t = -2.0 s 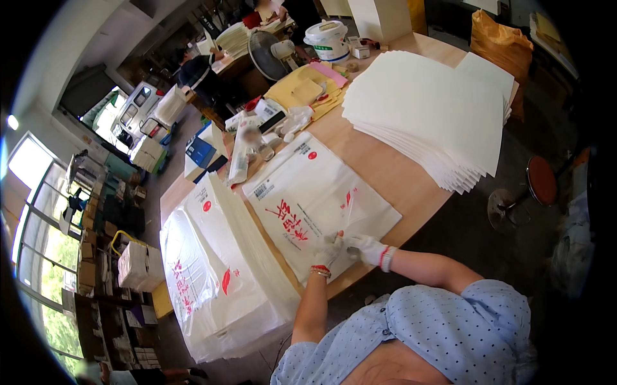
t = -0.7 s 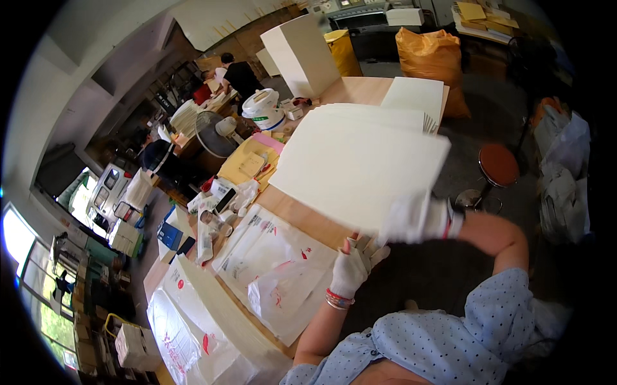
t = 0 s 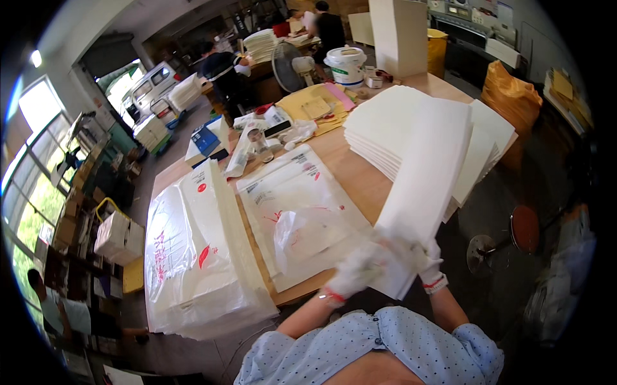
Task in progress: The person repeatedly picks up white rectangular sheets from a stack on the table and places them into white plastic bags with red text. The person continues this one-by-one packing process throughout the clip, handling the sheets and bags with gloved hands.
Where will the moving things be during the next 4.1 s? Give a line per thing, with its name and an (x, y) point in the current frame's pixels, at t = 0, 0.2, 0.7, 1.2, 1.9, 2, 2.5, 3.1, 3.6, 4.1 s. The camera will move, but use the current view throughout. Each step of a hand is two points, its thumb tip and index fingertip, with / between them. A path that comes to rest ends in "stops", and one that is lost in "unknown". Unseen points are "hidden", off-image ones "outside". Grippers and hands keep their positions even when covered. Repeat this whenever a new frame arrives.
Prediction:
white rectangular sheet: (424, 188) (424, 187) (360, 232) (336, 248) (340, 262) (339, 256) (338, 254) (345, 242) (182, 237) hidden
white plastic bag with red text: (304, 221) (302, 220) (319, 199) (305, 195) (338, 255) (337, 253) (337, 249) (345, 242) (182, 236) (195, 247)
left hand: (378, 266)/(376, 236) (295, 228)/(287, 213) (376, 216)/(374, 197) (297, 238)/(292, 226) (311, 332)/(308, 329) (317, 325)/(316, 321) (309, 322)/(306, 322) (321, 304)/(320, 303) (127, 314)/(128, 307) (317, 289)/(313, 285)
right hand: (415, 244)/(416, 236) (429, 253)/(429, 246) (381, 244)/(383, 236) (375, 207)/(377, 200) (413, 276)/(412, 275) (409, 292)/(414, 293) (408, 258)/(407, 253) (415, 272)/(410, 270) (245, 291)/(247, 296) (364, 283)/(362, 285)

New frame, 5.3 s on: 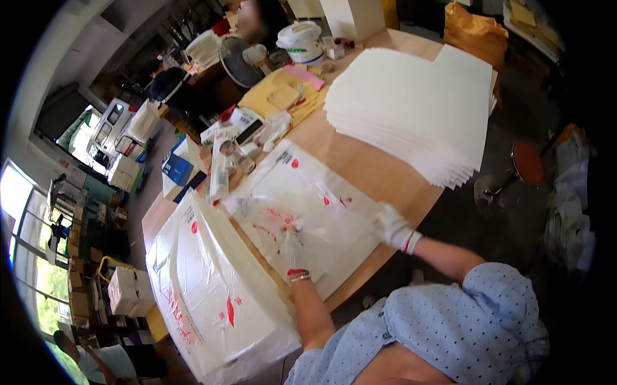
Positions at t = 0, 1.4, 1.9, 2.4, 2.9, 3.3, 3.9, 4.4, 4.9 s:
white rectangular sheet: (413, 104) (423, 186) (436, 158) (376, 212) (357, 229) (347, 244) (350, 236) (204, 273) hidden
white plastic bag with red text: (304, 217) (344, 225) (330, 231) (329, 208) (308, 197) (331, 222) (356, 238) (208, 283) (212, 292)
left hand: (292, 227)/(293, 224) (421, 242)/(415, 219) (311, 219)/(293, 207) (398, 205)/(398, 186) (319, 245)/(312, 239) (322, 298)/(319, 298) (342, 323)/(344, 322) outside/(177, 381) (340, 313)/(339, 309)
right hand: (361, 231)/(355, 228) (487, 195)/(482, 189) (466, 240)/(466, 228) (408, 236)/(407, 230) (383, 177)/(384, 173) (415, 220)/(416, 214) (440, 237)/(440, 242) (296, 294)/(293, 295) (374, 294)/(372, 291)

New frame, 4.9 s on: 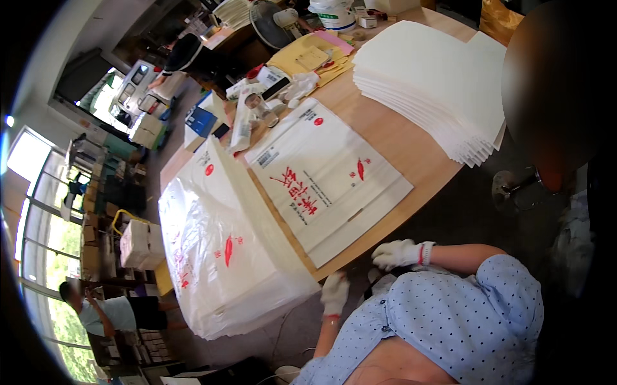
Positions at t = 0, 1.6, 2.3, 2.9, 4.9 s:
white rectangular sheet: (434, 77) (442, 73) (443, 146) (406, 147) (359, 198)
white plastic bag with red text: (328, 181) (344, 163) (339, 177) (326, 171) (373, 201)
left hand: (343, 279)/(343, 275) (318, 179)/(299, 164) (433, 218)/(431, 195) (300, 148)/(305, 139) (338, 272)/(340, 274)
right hand: (378, 261)/(377, 258) (483, 141)/(482, 115) (488, 179)/(475, 173) (459, 214)/(456, 205) (431, 223)/(424, 218)

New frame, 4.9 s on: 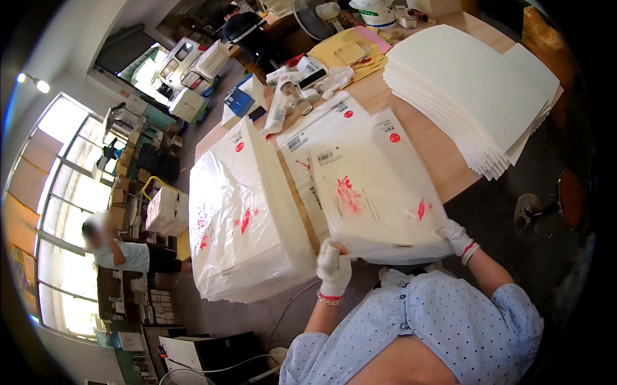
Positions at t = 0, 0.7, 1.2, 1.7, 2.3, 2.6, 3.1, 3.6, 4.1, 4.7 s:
white rectangular sheet: (378, 193) (237, 206) hidden hidden hidden hidden hidden hidden hidden hidden
white rectangular sheet: (463, 85) (463, 85) (463, 85) (463, 85) (463, 85) (475, 78) (460, 177) (460, 151) (406, 189) (388, 199)
white plastic bag with red text: (378, 193) (235, 210) (233, 206) stops
white plastic bag with red text: (313, 140) (313, 140) (347, 167) (344, 157) (364, 151) (364, 151) (364, 151) (352, 168) (351, 144) (348, 136)
left hand: (339, 255)/(339, 257) (247, 288)/(250, 281) (366, 204)/(362, 204) (327, 177)/(324, 175) (316, 168)/(305, 156) (387, 182)/(385, 165) (419, 204)/(426, 184) (353, 156)/(343, 143) (390, 143)/(392, 130) (334, 188)/(329, 180)
right hand: (441, 229)/(437, 224) (321, 263)/(319, 262) (425, 237)/(423, 235) (382, 193)/(380, 188) (455, 174)/(456, 156) (504, 127)/(503, 113) (525, 187)/(516, 183) (472, 215)/(474, 206) (426, 195)/(425, 193) (418, 138)/(418, 133)

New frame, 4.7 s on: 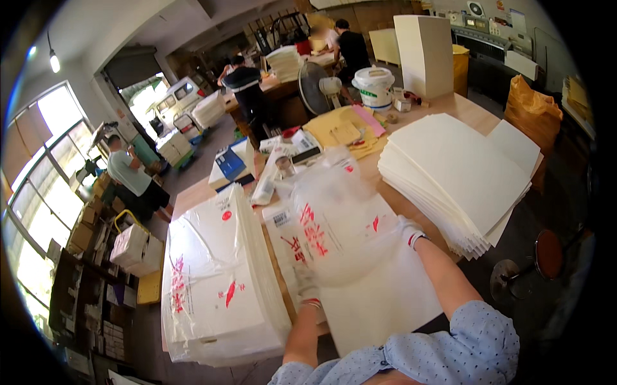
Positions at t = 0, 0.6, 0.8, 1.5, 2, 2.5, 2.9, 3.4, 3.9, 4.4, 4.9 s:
white rectangular sheet: (366, 279) (372, 288) (370, 285) (274, 273) hidden hidden hidden hidden hidden hidden hidden
white rectangular sheet: (461, 171) (461, 171) (461, 171) (461, 171) (461, 171) (461, 171) (461, 171) (461, 171) (462, 167) (449, 245) (435, 237)
white plastic bag with red text: (337, 221) (373, 281) (374, 280) (278, 281) (216, 277) stops
white plastic bag with red text: (305, 226) (305, 226) (305, 226) (305, 226) (305, 226) (333, 251) (325, 242) (347, 238) (341, 252) stops
left hand: (317, 269)/(313, 261) (332, 359)/(328, 357) (342, 354)/(340, 352) (215, 359)/(216, 355) (259, 355)/(257, 353) (348, 285)/(345, 286) (318, 254)/(319, 254) (323, 241)/(321, 232) (420, 270)/(424, 258) (428, 308)/(430, 282) (341, 228)/(346, 220)
right hand: (402, 224)/(402, 219) (439, 300)/(443, 299) (444, 304)/(448, 308) (358, 298)/(349, 291) (318, 345)/(319, 346) (391, 308)/(389, 312) (367, 274)/(366, 272) (379, 283)/(377, 277) (476, 217)/(479, 210) (466, 280)/(468, 268) (454, 303)/(454, 297)

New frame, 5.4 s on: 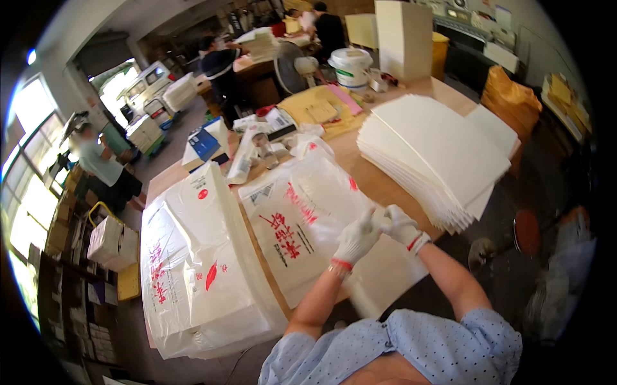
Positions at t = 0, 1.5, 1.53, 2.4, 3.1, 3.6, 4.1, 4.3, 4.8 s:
white rectangular sheet: (357, 245) (329, 238) (300, 242) hidden hidden hidden hidden hidden hidden
white plastic bag with red text: (323, 197) (341, 243) (313, 250) (204, 260) stops
white plastic bag with red text: (284, 241) (284, 241) (284, 241) (316, 230) (315, 222) (313, 217) (324, 212) (328, 219) (339, 232)
left hand: (377, 233)/(372, 212) (290, 315)/(291, 318) (276, 319)/(276, 322) (332, 278)/(326, 274) (326, 252)/(323, 256) (314, 230)/(317, 234) (313, 213)/(313, 210) (311, 214)/(305, 199) (422, 235)/(428, 233)
right hand: (384, 221)/(380, 210) (387, 276)/(383, 272) (377, 277)/(374, 273) (378, 293)/(376, 294) (338, 264)/(334, 268) (327, 237)/(327, 236) (323, 242)/(321, 234) (351, 254)/(347, 247) (455, 204)/(455, 197)

